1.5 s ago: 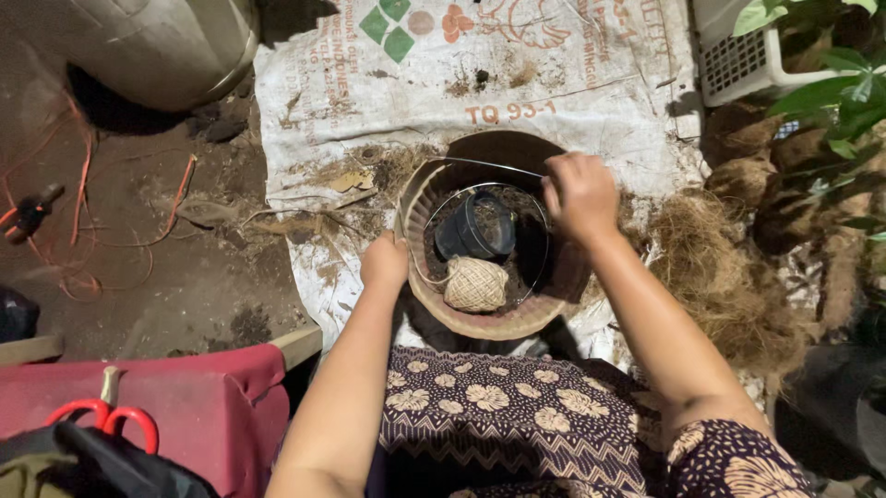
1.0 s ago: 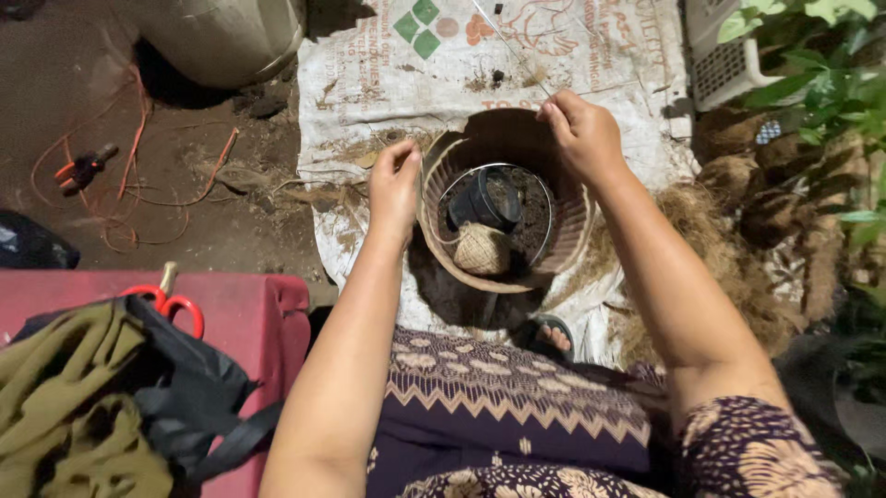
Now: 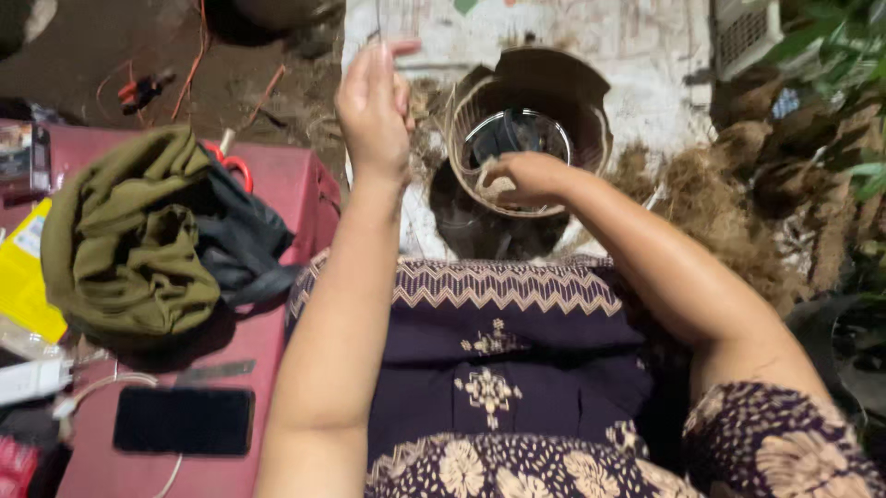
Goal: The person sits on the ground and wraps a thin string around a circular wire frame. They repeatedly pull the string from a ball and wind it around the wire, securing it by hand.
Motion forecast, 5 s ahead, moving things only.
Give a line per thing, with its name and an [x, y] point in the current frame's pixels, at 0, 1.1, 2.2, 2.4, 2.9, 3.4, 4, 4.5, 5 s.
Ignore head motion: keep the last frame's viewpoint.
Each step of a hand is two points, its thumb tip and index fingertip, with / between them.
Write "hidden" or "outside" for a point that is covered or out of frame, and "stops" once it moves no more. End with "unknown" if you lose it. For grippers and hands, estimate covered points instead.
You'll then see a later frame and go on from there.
thin curved metal wire with hooked ends: [378, 28] [424, 145] [589, 196] [617, 201] [501, 211] [280, 183] [346, 171] [368, 171] [682, 150]
jute string from a twine ball: [480, 176] [473, 161] [567, 194] [593, 184] [615, 189] [583, 200] [543, 274] [566, 261] [764, 212]
left hand: [382, 49]/[414, 46] [445, 151]/[459, 155] [589, 249]/[598, 253] [594, 261]/[605, 254] [546, 216]/[578, 231] [211, 148]/[299, 127] [143, 186]/[175, 125] [155, 173]/[187, 117] [499, 165]/[489, 126]
right hand: [502, 202]/[490, 187] [482, 145]/[478, 155] [631, 244]/[590, 224] [616, 242]/[609, 240] [657, 220]/[639, 227] [603, 224]/[590, 226] [570, 262]/[549, 272] [577, 289]/[569, 283] [739, 224]/[739, 223]

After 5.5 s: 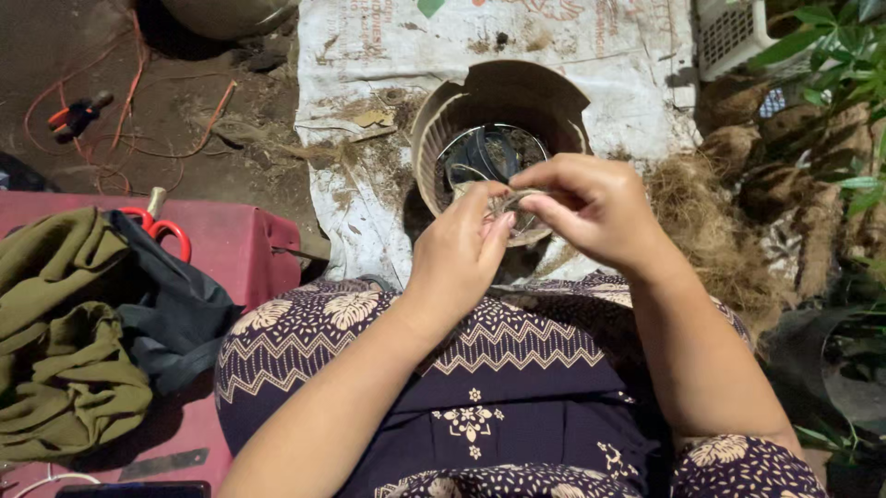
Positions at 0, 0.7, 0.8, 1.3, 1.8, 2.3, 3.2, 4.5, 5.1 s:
thin curved metal wire with hooked ends: [509, 202] [507, 217] [505, 201] [512, 203] [504, 197] [496, 192] [492, 199] hidden [504, 192]
jute string from a twine ball: [505, 202] [480, 185] [481, 184] [486, 176] [475, 176] [493, 194] [491, 204] [505, 204] [504, 195]
left hand: [511, 217]/[503, 191] [475, 196]/[489, 204] [475, 189]/[492, 201] [475, 168]/[482, 189] [496, 200]/[494, 202] [475, 198]/[479, 186] [481, 201]/[487, 190] [495, 204]/[495, 195] [494, 201]/[493, 187]
right hand: [530, 201]/[525, 182] [516, 199]/[509, 193] [519, 199]/[508, 184] [551, 193]/[524, 183] [500, 183]/[499, 177] [513, 202]/[514, 196] [502, 205]/[502, 197] [506, 201]/[527, 200] [517, 202]/[516, 190]

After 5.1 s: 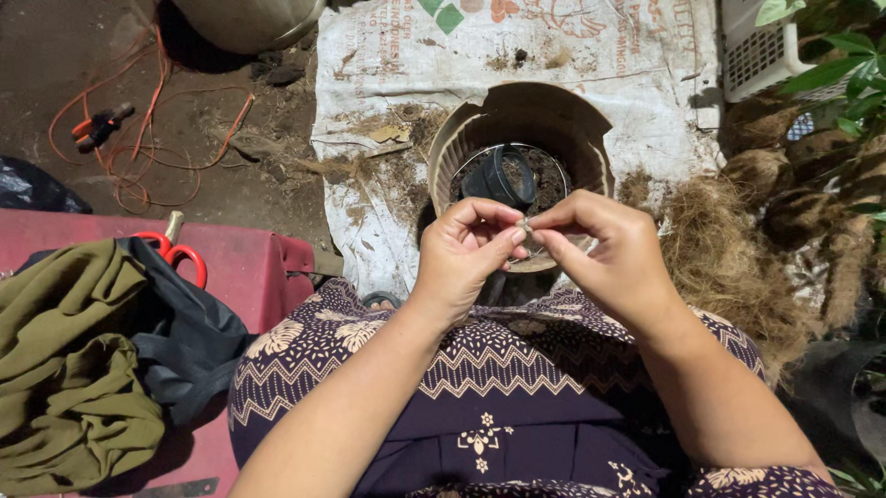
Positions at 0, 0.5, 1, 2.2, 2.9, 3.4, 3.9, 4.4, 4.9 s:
thin curved metal wire with hooked ends: [526, 225] [528, 228] [515, 228] hidden hidden hidden hidden [429, 377] hidden
jute string from a twine ball: [526, 228] [528, 232] [516, 226] [504, 216] [502, 189] [496, 219] [423, 331] [410, 348] [428, 328]
left hand: [516, 233]/[515, 218] [519, 238]/[520, 223] [505, 221]/[505, 216] [498, 222]/[516, 223] [505, 198]/[505, 197] [498, 227]/[500, 228] [429, 363]/[428, 363] [421, 369]/[418, 371] [420, 374]/[411, 372]
right hand: [540, 237]/[539, 225] [539, 231]/[543, 227] [528, 241]/[523, 214] [510, 241]/[515, 231] [515, 216]/[531, 204] [516, 240]/[527, 231] [450, 358]/[457, 355] [441, 375]/[443, 371] [425, 378]/[429, 373]

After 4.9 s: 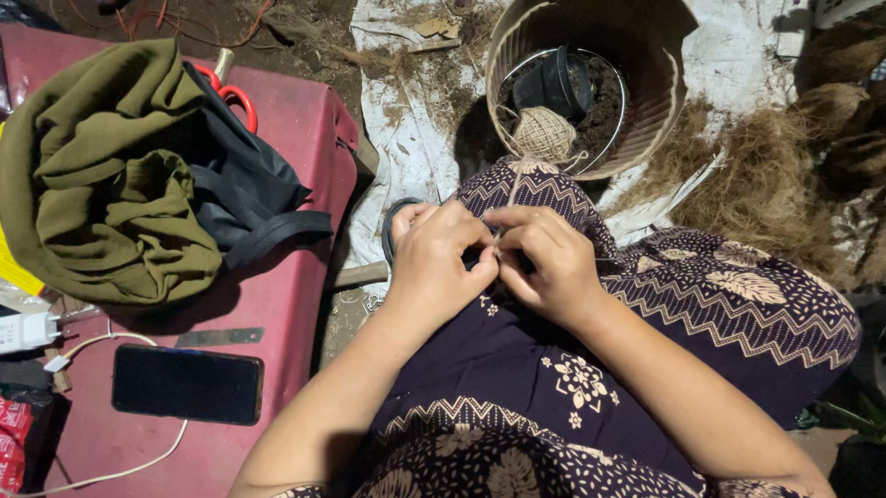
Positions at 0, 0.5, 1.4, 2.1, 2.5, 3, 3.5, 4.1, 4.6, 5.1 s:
jute string from a twine ball: [509, 201] [517, 201] [517, 205] [514, 206] [514, 208] [516, 207] [518, 205] [525, 208] stops
left hand: [491, 250]/[483, 245] [490, 255]/[485, 247] [489, 254]/[483, 251] [487, 256]/[484, 255] [487, 250]/[483, 253] [494, 252]/[492, 248] [499, 252]/[491, 256] [482, 277]/[476, 277] [489, 278]/[481, 280] [493, 277]/[484, 280]
right hand: [496, 253]/[508, 242] [508, 247]/[510, 242] [500, 260]/[510, 248] [504, 265]/[508, 254] [506, 260]/[506, 252] [512, 251]/[509, 249] [514, 254]/[512, 247] [515, 255]/[523, 247] [510, 269]/[515, 255] [508, 261]/[518, 259]

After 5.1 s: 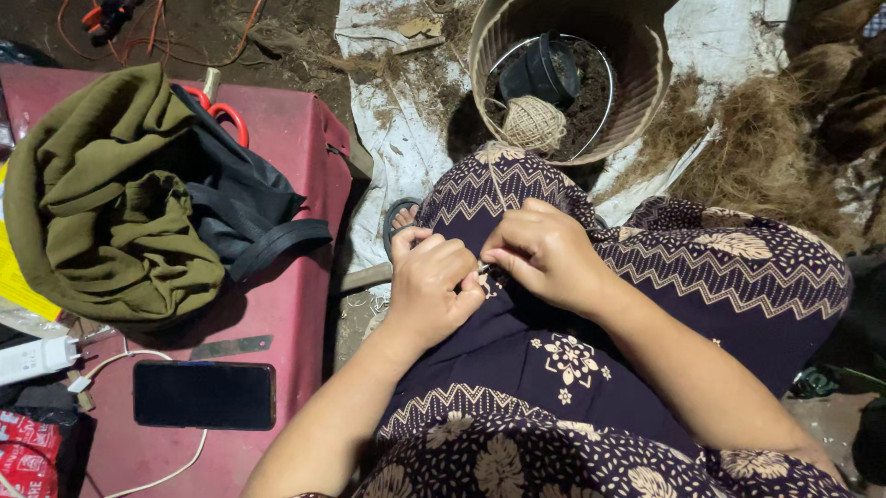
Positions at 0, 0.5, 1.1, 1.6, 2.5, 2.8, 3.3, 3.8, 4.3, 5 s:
thin curved metal wire with hooked ends: hidden hidden hidden hidden hidden hidden hidden hidden [552, 23] [581, 33]
jute string from a twine ball: [500, 202] [497, 201] [487, 251] [492, 246] [503, 233] [503, 223] [499, 224] [531, 139] outside outside
left hand: [474, 275]/[465, 278] [473, 275]/[464, 279] [480, 266]/[472, 268] [485, 264]/[476, 264] [502, 240]/[495, 241] [499, 236]/[489, 238] [492, 240]/[481, 242] [525, 148]/[521, 146] [551, 65]/[559, 35] [530, 60]/[542, 45]
right hand: [488, 257]/[497, 254] [488, 253]/[496, 252] [467, 199]/[492, 207] [482, 192]/[493, 193] [493, 191]/[523, 206] [490, 180]/[518, 196] [479, 188]/[507, 190] [534, 154]/[550, 149] [583, 14]/[583, 25] [628, 35]/[599, 16]

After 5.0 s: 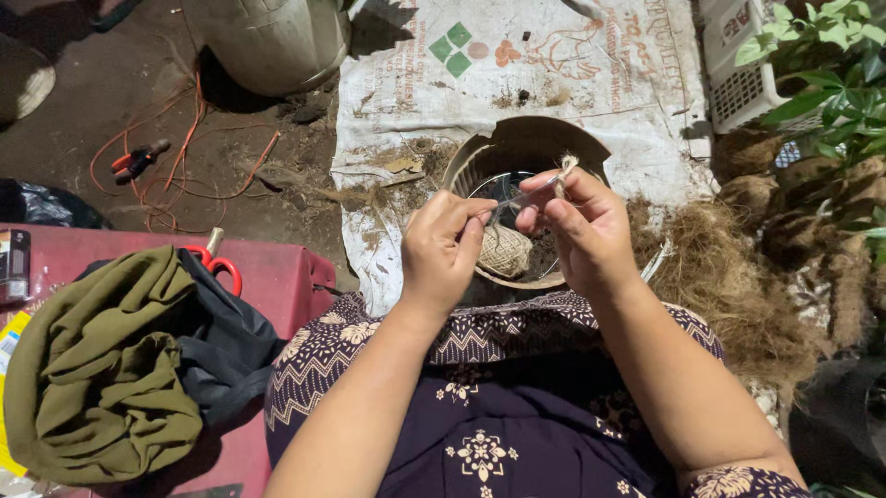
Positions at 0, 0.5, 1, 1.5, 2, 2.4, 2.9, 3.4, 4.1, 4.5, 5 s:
thin curved metal wire with hooked ends: [519, 199] [533, 223] [526, 231] [551, 212] [660, 179] [599, 292] [541, 233] [540, 283] [544, 200] [539, 185] [509, 136]
jute string from a twine ball: [565, 169] [572, 217] [560, 230] [597, 206] [723, 195] [668, 311] [483, 340] [447, 367] [459, 304] [453, 243] [482, 224]
left hand: [482, 217]/[491, 207] [484, 233]/[493, 226] [507, 238]/[509, 226] [528, 221]/[534, 212] [624, 180]/[637, 168] [556, 294]/[582, 272] [466, 372]/[480, 345] [451, 373]/[451, 378] [446, 277]/[455, 293] [448, 249]/[461, 266] [455, 247]/[469, 262]
right hand: [555, 205]/[532, 186] [561, 230]/[543, 217] [542, 238]/[540, 223] [575, 224]/[574, 205] [689, 204]/[672, 188] [649, 319]/[618, 307] [493, 388]/[477, 380] [473, 384]/[465, 383] [461, 295]/[463, 284] [458, 254]/[453, 238] [519, 212]/[525, 205]

